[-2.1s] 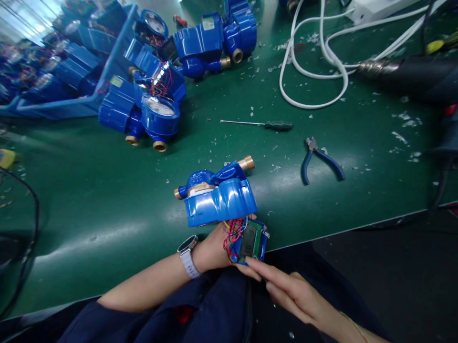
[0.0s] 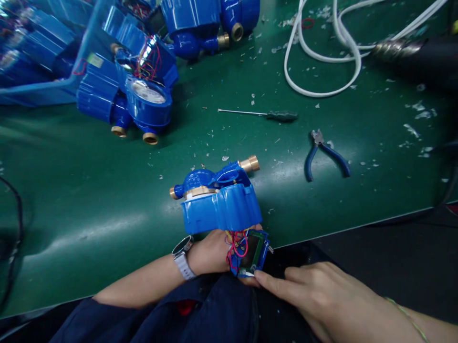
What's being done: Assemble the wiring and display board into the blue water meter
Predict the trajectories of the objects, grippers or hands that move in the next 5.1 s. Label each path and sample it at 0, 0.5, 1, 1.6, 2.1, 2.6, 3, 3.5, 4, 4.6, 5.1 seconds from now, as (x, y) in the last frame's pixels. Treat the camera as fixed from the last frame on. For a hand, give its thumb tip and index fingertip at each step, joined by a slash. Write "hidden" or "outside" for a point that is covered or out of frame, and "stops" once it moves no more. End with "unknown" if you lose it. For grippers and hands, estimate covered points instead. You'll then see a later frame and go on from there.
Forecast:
wired display board in blue tray: (250, 252) (249, 250) (250, 250) (250, 249) (251, 250) (251, 252) (251, 253) (250, 250) (247, 255) (251, 256) (254, 263)
thin screwdriver with dark green handle: (249, 274) (261, 286) (317, 262) (287, 277) (283, 283) (281, 286) (277, 287) (270, 282) (263, 283) (280, 293) (279, 297)
left hand: (257, 264)/(263, 239) (262, 278)/(265, 240) (265, 297)/(265, 241) (261, 293)/(269, 240) (264, 297)/(264, 242) (264, 296)/(265, 243) (263, 299)/(264, 243) (257, 298)/(266, 242) (206, 229)/(259, 225) (216, 264)/(253, 229) (210, 252)/(254, 223)
right hand: (297, 291)/(251, 277) (268, 295)/(245, 279) (313, 285)/(292, 270) (342, 301)/(298, 288) (328, 312)/(293, 293) (338, 308)/(289, 294) (330, 309)/(284, 294) (308, 298)/(274, 284) (293, 300)/(268, 287) (290, 303)/(266, 283) (290, 305)/(262, 288)

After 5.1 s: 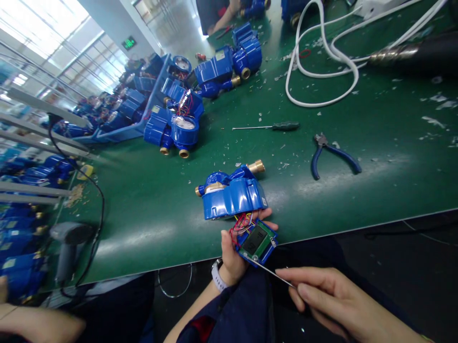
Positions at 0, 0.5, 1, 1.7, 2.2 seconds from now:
thin screwdriver with dark green handle: (285, 281) (290, 283) (280, 275) (259, 261) hidden
left hand: (221, 229)/(259, 212) (229, 232)/(268, 217) (229, 239)/(262, 216) (227, 233)/(261, 215) (227, 233)/(262, 215)
right hand: (291, 284)/(270, 275) (301, 287)/(276, 274) (299, 293)/(274, 271) (289, 294)/(261, 263) (270, 278)/(246, 252)

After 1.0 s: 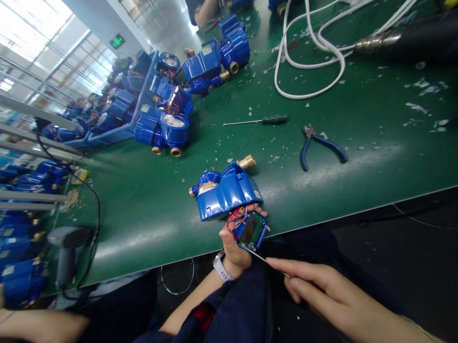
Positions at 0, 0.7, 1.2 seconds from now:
thin screwdriver with dark green handle: (270, 264) (251, 252) hidden
right hand: (287, 279)/(265, 261) (279, 281)/(252, 253) (260, 267)/(238, 244)

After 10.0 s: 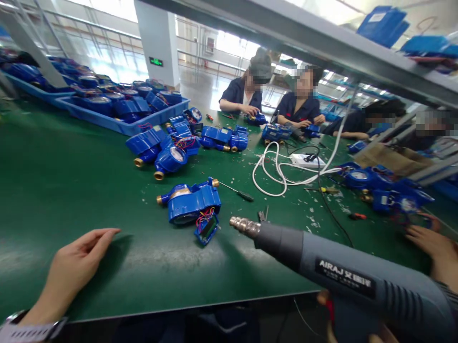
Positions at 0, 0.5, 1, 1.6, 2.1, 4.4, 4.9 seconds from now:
blue water meter body with brass fittings: (192, 202) (192, 202) (192, 202) (192, 202) (192, 202) (196, 208) (196, 211)
wired display board in blue tray: (208, 230) (208, 230) (206, 228) (210, 229) (213, 234) (202, 255) (201, 259)
thin screwdriver with dark green handle: hidden (267, 223) (267, 223) (270, 233) (249, 236) hidden hidden
gray and black heat gun: hidden (365, 246) (334, 219) (282, 188) stops
left hand: (112, 235)/(116, 233) (165, 251)/(168, 235) (204, 246)/(203, 218) (213, 247)/(211, 214) (213, 249)/(216, 229) (199, 282)/(220, 240) (199, 287)/(219, 243)

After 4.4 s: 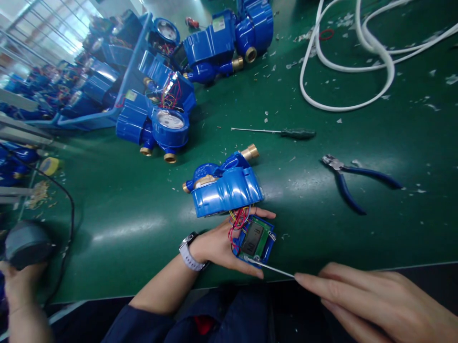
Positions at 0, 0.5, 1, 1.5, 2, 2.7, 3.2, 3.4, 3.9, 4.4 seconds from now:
thin screwdriver with dark green handle: hidden hidden (280, 279) hidden hidden hidden hidden hidden (266, 287) hidden
left hand: (262, 279)/(273, 223) (263, 281)/(273, 227) (269, 281)/(272, 223) (271, 279)/(274, 225) (264, 297)/(274, 227) (255, 312)/(273, 227) (254, 311)/(269, 230) (256, 312)/(270, 230) (252, 313)/(269, 226) (256, 308)/(271, 226)

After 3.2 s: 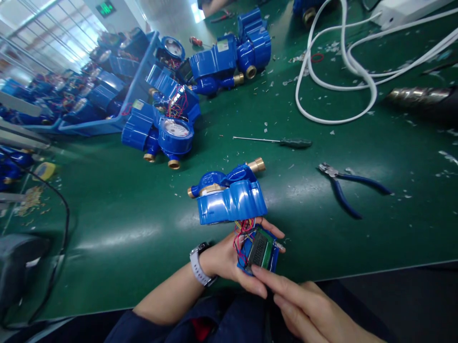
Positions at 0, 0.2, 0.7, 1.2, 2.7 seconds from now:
wired display board in blue tray: (260, 252) (261, 250) (261, 247) (261, 247) (248, 267)
thin screwdriver with dark green handle: hidden hidden (272, 290) hidden (288, 260)
left hand: (263, 314)/(273, 233) (264, 315)/(275, 234) (260, 316)/(273, 230) (264, 311)/(275, 230) (213, 245)/(261, 229)
right hand: (277, 297)/(248, 271) (270, 296)/(246, 272) (269, 292)/(245, 265) (281, 295)/(250, 264) (300, 276)/(280, 253)

